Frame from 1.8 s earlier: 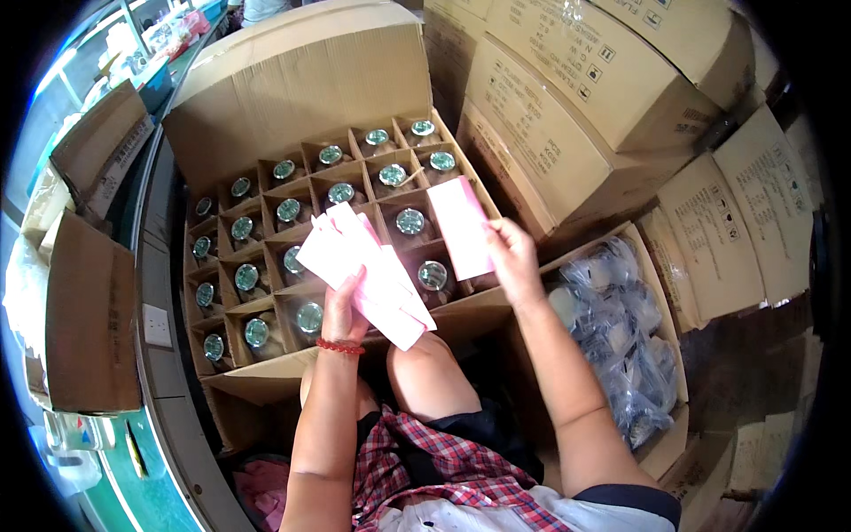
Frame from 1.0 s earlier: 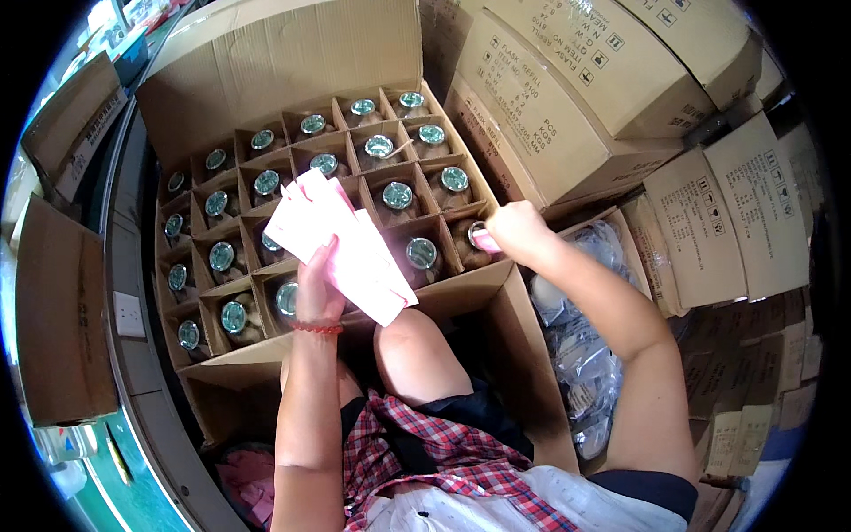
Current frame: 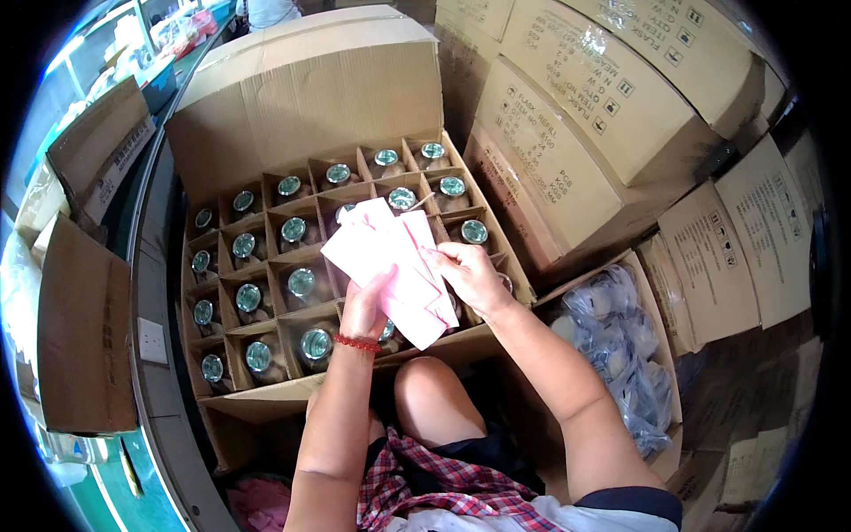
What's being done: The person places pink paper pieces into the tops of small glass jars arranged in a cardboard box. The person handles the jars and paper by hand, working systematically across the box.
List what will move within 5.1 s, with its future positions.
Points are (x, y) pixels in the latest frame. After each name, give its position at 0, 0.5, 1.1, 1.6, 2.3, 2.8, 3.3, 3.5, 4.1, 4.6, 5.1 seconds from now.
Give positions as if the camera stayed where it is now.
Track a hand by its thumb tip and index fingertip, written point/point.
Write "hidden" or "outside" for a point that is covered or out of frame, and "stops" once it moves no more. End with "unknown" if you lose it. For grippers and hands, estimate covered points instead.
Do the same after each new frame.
stack of pink paper slips: (394, 266) (360, 256) (358, 251) (364, 252) (373, 257) (360, 255) (363, 253) (359, 253) (359, 246) (366, 253) (368, 258)
pink paper slip: (428, 259) (464, 225) (468, 225) (472, 227) stops
pink paper slip: hidden hidden hidden hidden (417, 217) (457, 185) (450, 184) stops
pink paper slip: hidden hidden hidden hidden hidden hidden hidden hidden hidden (399, 251) (447, 144)
left hand: (391, 266)/(391, 246) (353, 253)/(352, 240) (347, 246)/(353, 238) (351, 246)/(358, 237) (364, 253)/(362, 238) (349, 248)/(352, 239) (354, 248)/(352, 238) (348, 248)/(350, 238) (363, 247)/(361, 235) (365, 245)/(361, 236) (361, 249)/(357, 243)
right hand: (427, 256)/(423, 258) (486, 211)/(482, 209) (474, 221)/(476, 207) (472, 255)/(473, 230) (428, 224)/(419, 229) (461, 177)/(460, 174) (451, 184)/(458, 175) (438, 186)/(453, 178) (389, 262)/(399, 244) (397, 226)/(394, 233) (457, 135)/(455, 126)

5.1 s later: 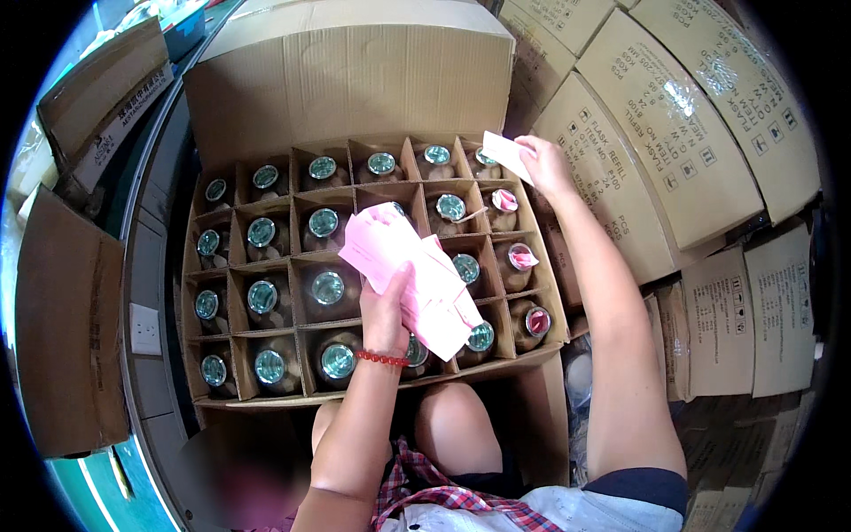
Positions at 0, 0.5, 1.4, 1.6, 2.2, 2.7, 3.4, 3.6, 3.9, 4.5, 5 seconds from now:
stack of pink paper slips: (410, 275) (404, 280) (391, 270) (394, 271) (390, 275) (406, 273) (406, 278) (397, 276) (398, 274) (390, 271) (391, 271)
pink paper slip: (507, 156) (480, 157) (486, 157) stops
pink paper slip: hidden hidden hidden hidden (410, 226) (427, 210) (429, 159) (433, 160) (439, 153) stops
pink paper slip: hidden hidden hidden hidden hidden hidden hidden hidden (460, 148) (454, 199) (449, 205)
left hand: (405, 266)/(397, 254) (403, 271)/(396, 261) (396, 264)/(381, 253) (398, 261)/(383, 251) (388, 262)/(373, 253) (397, 265)/(391, 248) (400, 271)/(396, 257) (391, 268)/(387, 255) (391, 267)/(385, 255) (382, 261)/(377, 249) (380, 264)/(379, 251)
right hand: (522, 150)/(521, 139) (476, 147)/(485, 140) (451, 168)/(448, 170) (414, 263)/(420, 267) (436, 222)/(424, 232) (451, 198)/(448, 200) (430, 150)/(430, 143) (432, 159)/(436, 144) (474, 155)/(468, 143) (460, 206)/(462, 201) (434, 233)/(449, 220)

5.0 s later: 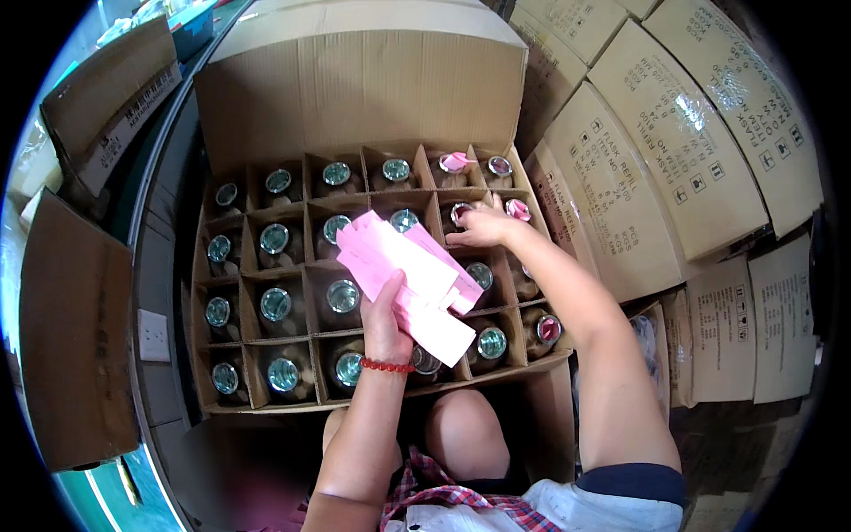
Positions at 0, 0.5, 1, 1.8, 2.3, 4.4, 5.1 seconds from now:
stack of pink paper slips: (407, 281) (403, 276) (403, 281) (361, 291) (373, 286) (386, 374) (393, 370)
pink paper slip: hidden hidden (449, 251) (475, 273) (476, 275) (477, 285) (477, 285)
pink paper slip: hidden hidden hidden hidden hidden (439, 406) (453, 384)
left hand: (397, 274)/(394, 261) (395, 269)/(392, 253) (399, 278)/(399, 258) (348, 280)/(350, 260) (369, 280)/(361, 262) (387, 376)/(386, 352) (394, 372)/(391, 352)
right hand: (447, 242)/(461, 228) (450, 187)/(464, 159) (454, 256)/(452, 261) (465, 300)/(482, 282) (460, 304)/(475, 277) (438, 379)/(438, 363) (452, 362)/(452, 354)

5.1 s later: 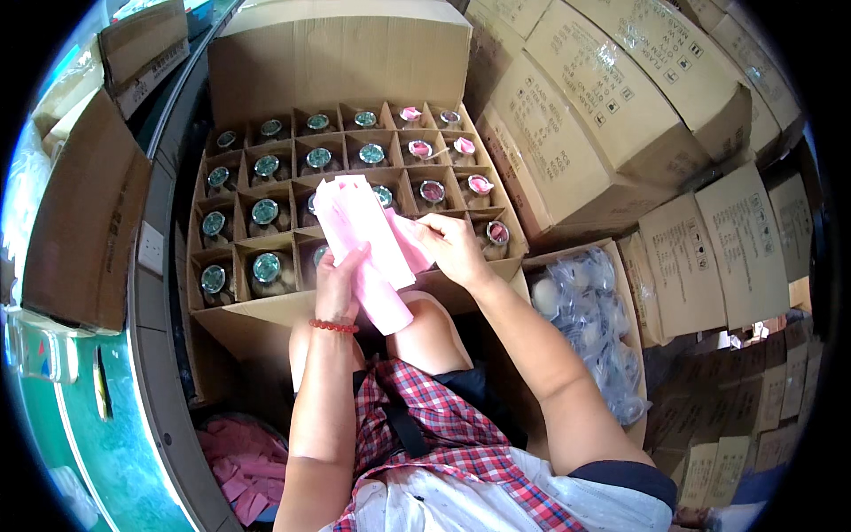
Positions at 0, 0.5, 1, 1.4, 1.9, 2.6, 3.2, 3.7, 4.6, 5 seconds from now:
stack of pink paper slips: (363, 247) (331, 252) (317, 251) (311, 255) (311, 254) (311, 255) (328, 233) (308, 225) (322, 218) (321, 220)
pink paper slip: (412, 241) (459, 244) (445, 241) stops
pink paper slip: hidden hidden hidden hidden hidden hidden (378, 174) (378, 200) stops
pink paper slip: hidden hidden hidden hidden hidden hidden hidden hidden (340, 197) (384, 147)
left hand: (363, 246)/(361, 234) (326, 245)/(323, 234) (305, 244)/(307, 236) (299, 247)/(298, 238) (308, 248)/(305, 238) (313, 249)/(306, 239) (329, 224)/(320, 219) (309, 215)/(301, 212) (324, 209)/(318, 205) (319, 208)/(313, 207)
right hand: (411, 228)/(412, 229) (471, 240)/(472, 240) (444, 248)/(457, 242) (398, 251)/(412, 242) (383, 273)/(397, 263) (386, 268)/(398, 260) (393, 178)/(389, 177) (383, 197)/(384, 195) (339, 194)/(346, 197) (392, 138)/(396, 134)

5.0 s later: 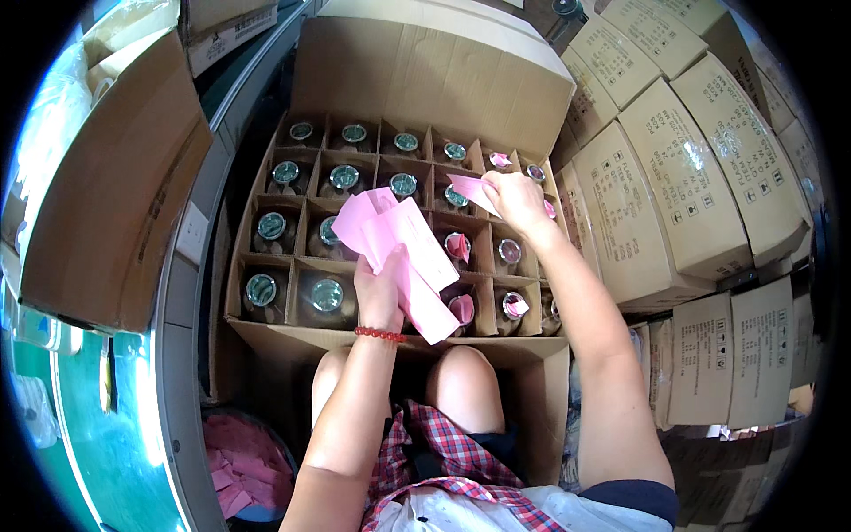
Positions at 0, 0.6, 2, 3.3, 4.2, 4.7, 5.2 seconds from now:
pink paper slip: (473, 192) (452, 193) (461, 190) stops
pink paper slip: hidden hidden (473, 126) (455, 154) stops
left hand: (400, 246)/(390, 238) (401, 244)/(390, 237) (397, 247)/(386, 240) (404, 258)/(395, 249) (399, 258)/(392, 250) (404, 258)/(396, 250) (383, 251)/(378, 244)
right hand: (487, 187)/(491, 183) (448, 189)/(465, 180) (494, 133)/(492, 128) (462, 146)/(459, 126) (449, 154)/(449, 149) (459, 146)/(462, 145) (458, 139)/(467, 129)

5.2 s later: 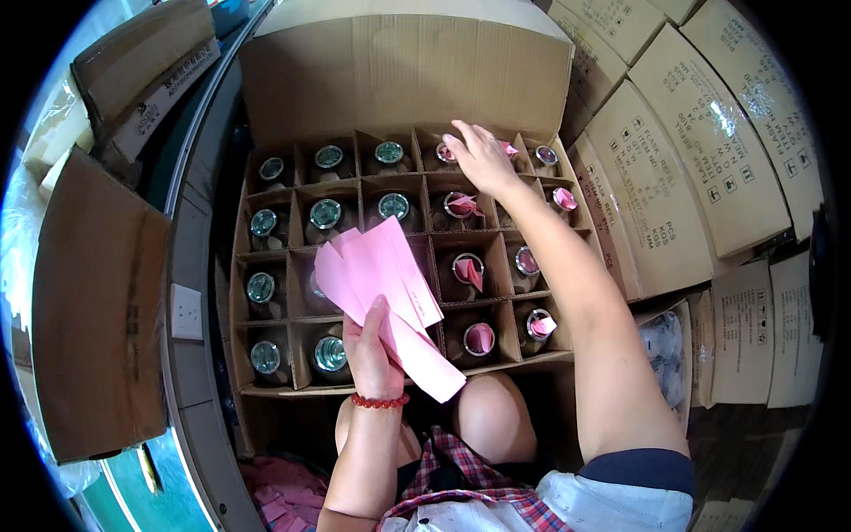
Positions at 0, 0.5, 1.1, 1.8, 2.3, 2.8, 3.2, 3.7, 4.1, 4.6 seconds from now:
stack of pink paper slips: (384, 295) (380, 293) (384, 296) (380, 292) (369, 296) (371, 301) (364, 300) (369, 306) (371, 300) (358, 298)
pink paper slip: hidden hidden hidden (416, 241) (400, 259) (395, 274) (416, 207) (384, 156) (391, 150) (382, 159)
left hand: (379, 301)/(375, 290) (374, 295)/(366, 281) (380, 298)/(368, 282) (378, 287)/(366, 273) (359, 287)/(358, 273) (376, 287)/(360, 276) (366, 294)/(348, 283) (364, 307)/(351, 296) (368, 304)/(357, 294) (355, 298)/(339, 287)
right hand: (447, 140)/(457, 123) (448, 237)/(458, 196) (432, 230)/(455, 204) (444, 222)/(445, 236) (426, 248)/(439, 259) (407, 261)/(405, 238) (431, 194)/(427, 181) (384, 166)/(396, 161) (400, 148)/(392, 143) (389, 220)/(400, 204)

